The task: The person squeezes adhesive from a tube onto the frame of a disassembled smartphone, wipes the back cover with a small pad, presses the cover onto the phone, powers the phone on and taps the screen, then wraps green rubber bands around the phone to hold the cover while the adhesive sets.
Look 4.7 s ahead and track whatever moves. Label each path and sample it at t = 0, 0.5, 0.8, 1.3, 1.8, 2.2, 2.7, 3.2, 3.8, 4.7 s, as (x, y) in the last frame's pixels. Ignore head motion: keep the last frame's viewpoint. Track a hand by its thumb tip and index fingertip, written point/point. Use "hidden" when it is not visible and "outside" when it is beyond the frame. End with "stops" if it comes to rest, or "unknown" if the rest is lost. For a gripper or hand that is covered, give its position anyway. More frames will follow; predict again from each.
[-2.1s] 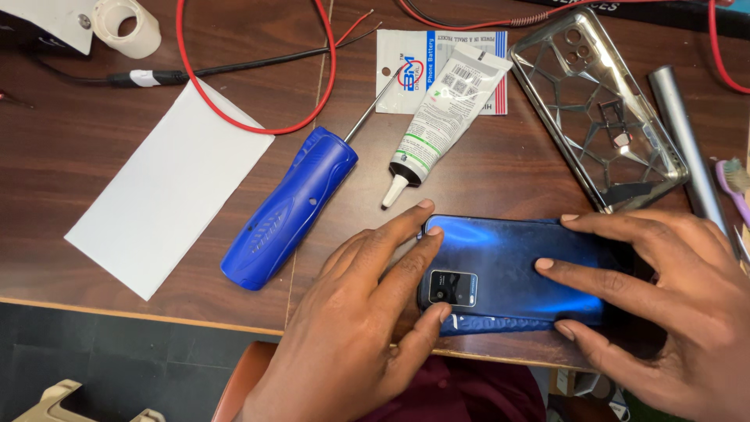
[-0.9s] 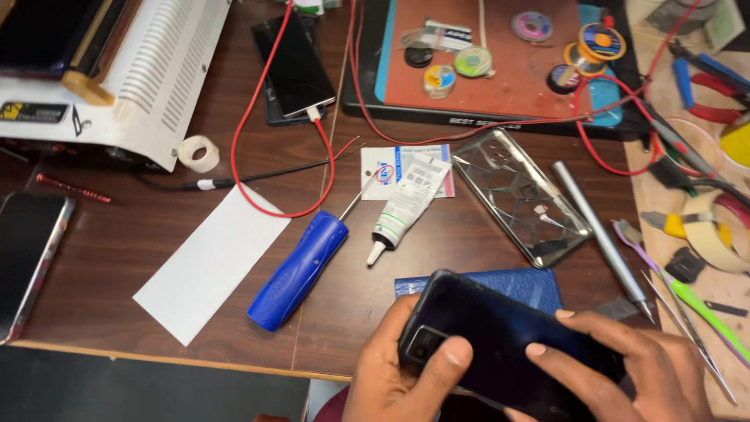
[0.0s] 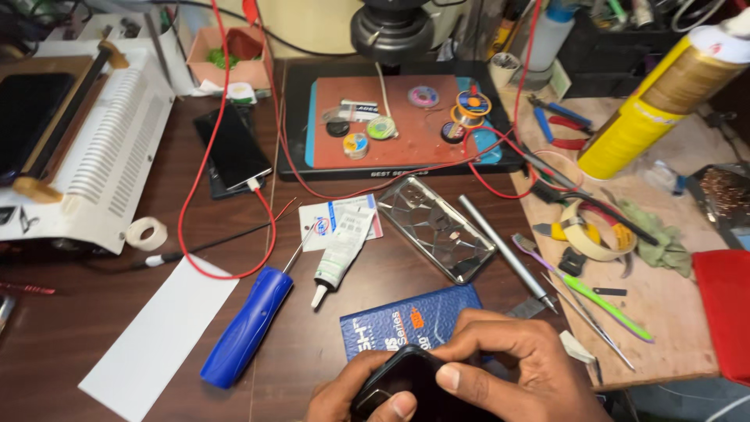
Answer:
dark blue smartphone: (410, 387) (423, 398) (423, 404) (420, 408) (418, 414) (407, 417) outside outside outside outside
left hand: (412, 393)/(407, 357) (396, 394)/(397, 359) (397, 391)/(405, 365) (390, 394)/(400, 374) (395, 401)/(401, 383) (389, 392)/(392, 384) (395, 400)/(398, 383) (390, 401)/(394, 381) (398, 404)/(400, 383) (388, 405)/(400, 391)
right hand: (445, 381)/(436, 374) (442, 370)/(425, 363) (436, 367)/(427, 359) (433, 377)/(427, 365) (438, 384)/(435, 372) (432, 390)/(414, 375) (437, 396)/(428, 379) (430, 393)/(414, 380) (439, 394)/(434, 383) (428, 406)/(415, 347)

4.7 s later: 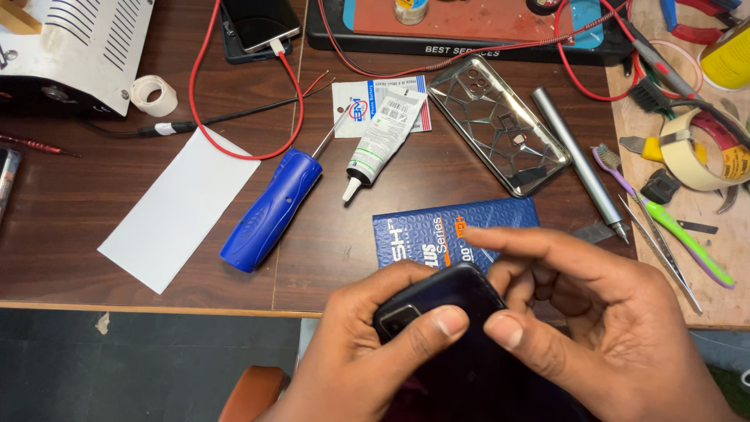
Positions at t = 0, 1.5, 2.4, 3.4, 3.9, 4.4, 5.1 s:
dark blue smartphone: (469, 346) (517, 321) (444, 261) (446, 272) (439, 249) (441, 254) (447, 219)
left hand: (453, 321)/(461, 305) (497, 350)/(504, 302) (483, 251)/(445, 163) (501, 320)/(430, 168) (342, 217)/(469, 193) (349, 216)/(481, 209) (375, 179)/(486, 176)
right hand: (499, 329)/(486, 257) (605, 326)/(550, 274) (610, 281)/(557, 266) (477, 319)/(491, 289) (497, 295)/(487, 262) (497, 299)/(485, 270) (518, 284)/(483, 260)

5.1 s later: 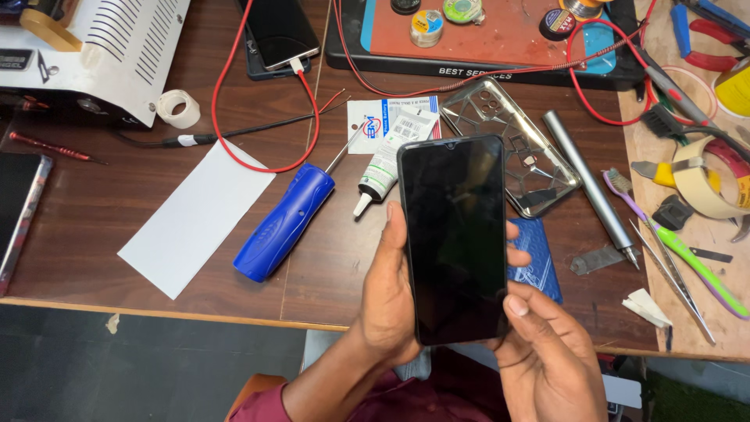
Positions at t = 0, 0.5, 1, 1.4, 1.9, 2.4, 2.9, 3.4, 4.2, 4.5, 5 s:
left hand: (386, 201)/(494, 201) (379, 196)/(489, 210) (391, 200)/(489, 216) (387, 194)/(494, 211) (390, 199)/(497, 214) (389, 204)/(485, 217) (383, 200)/(488, 214) (383, 199)/(485, 216) (386, 197)/(487, 208) stops
right hand: (523, 307)/(490, 281) (574, 290)/(565, 276) (446, 333)/(447, 286) (524, 265)/(538, 246) (556, 264)/(565, 252) (510, 293)/(517, 273) (467, 355)/(456, 329) (499, 311)/(511, 311) (498, 340)/(523, 329) (487, 313)/(513, 312) (488, 317)/(505, 311)

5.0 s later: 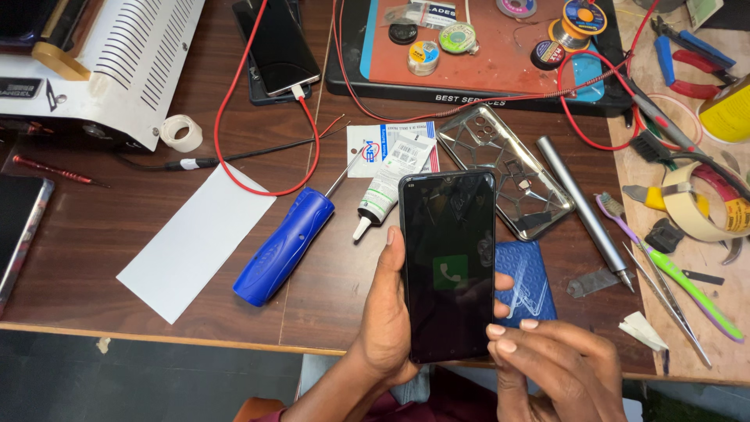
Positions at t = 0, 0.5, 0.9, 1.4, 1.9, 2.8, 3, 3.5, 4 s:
right hand: (487, 346)/(504, 340) (472, 347)/(478, 329) (459, 340)/(457, 322) (454, 362)/(445, 340) (492, 349)/(484, 328) (467, 379)/(452, 354) (495, 373)/(484, 351) (536, 351)/(520, 329) (521, 332)/(513, 303)

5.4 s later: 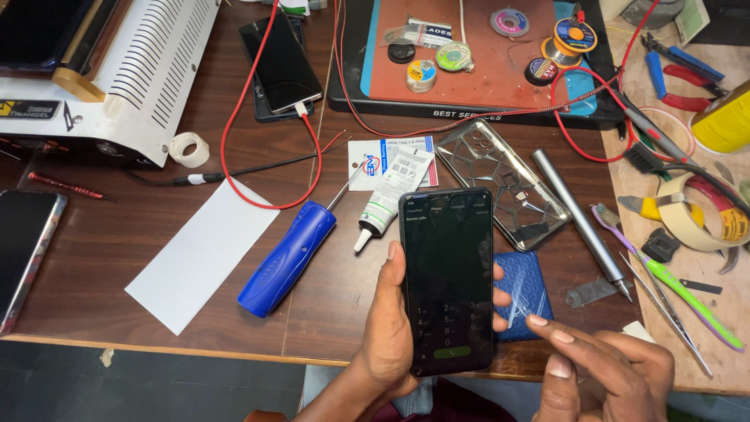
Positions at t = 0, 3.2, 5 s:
dark blue smartphone: (448, 281) (167, 377) (440, 269)
left hand: (388, 239)/(483, 248) (122, 416)/(222, 336) (469, 272)/(478, 256)
right hand: (549, 349)/(557, 331) (196, 47)/(198, 40) (581, 208)/(566, 195)

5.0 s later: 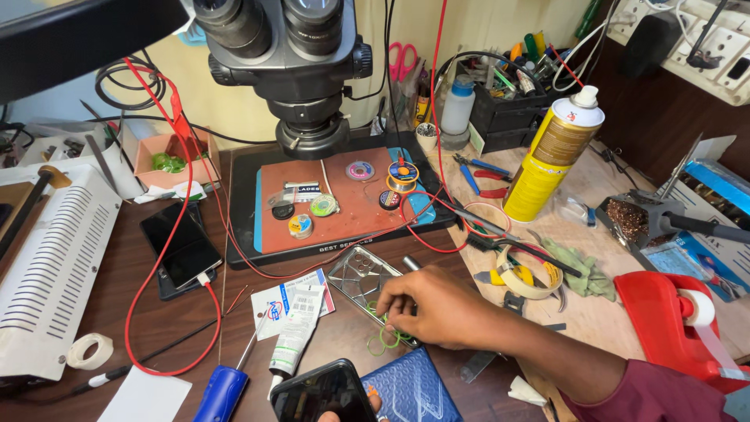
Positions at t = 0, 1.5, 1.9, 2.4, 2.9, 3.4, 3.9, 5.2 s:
dark blue smartphone: (325, 399) outside outside outside outside outside outside outside
bunch of green rubber bands: (388, 335) (292, 394) stops
green rubber band: hidden (340, 374) (340, 374) (340, 374) (340, 374) (340, 374) (330, 367) outside
left hand: (341, 395)/(360, 373) outside outside outside outside outside outside outside/(330, 413)
right hand: (398, 320)/(388, 312) outside/(344, 392) outside outside outside/(388, 402) (364, 378)/(362, 365) (348, 372)/(350, 368) outside/(343, 356)

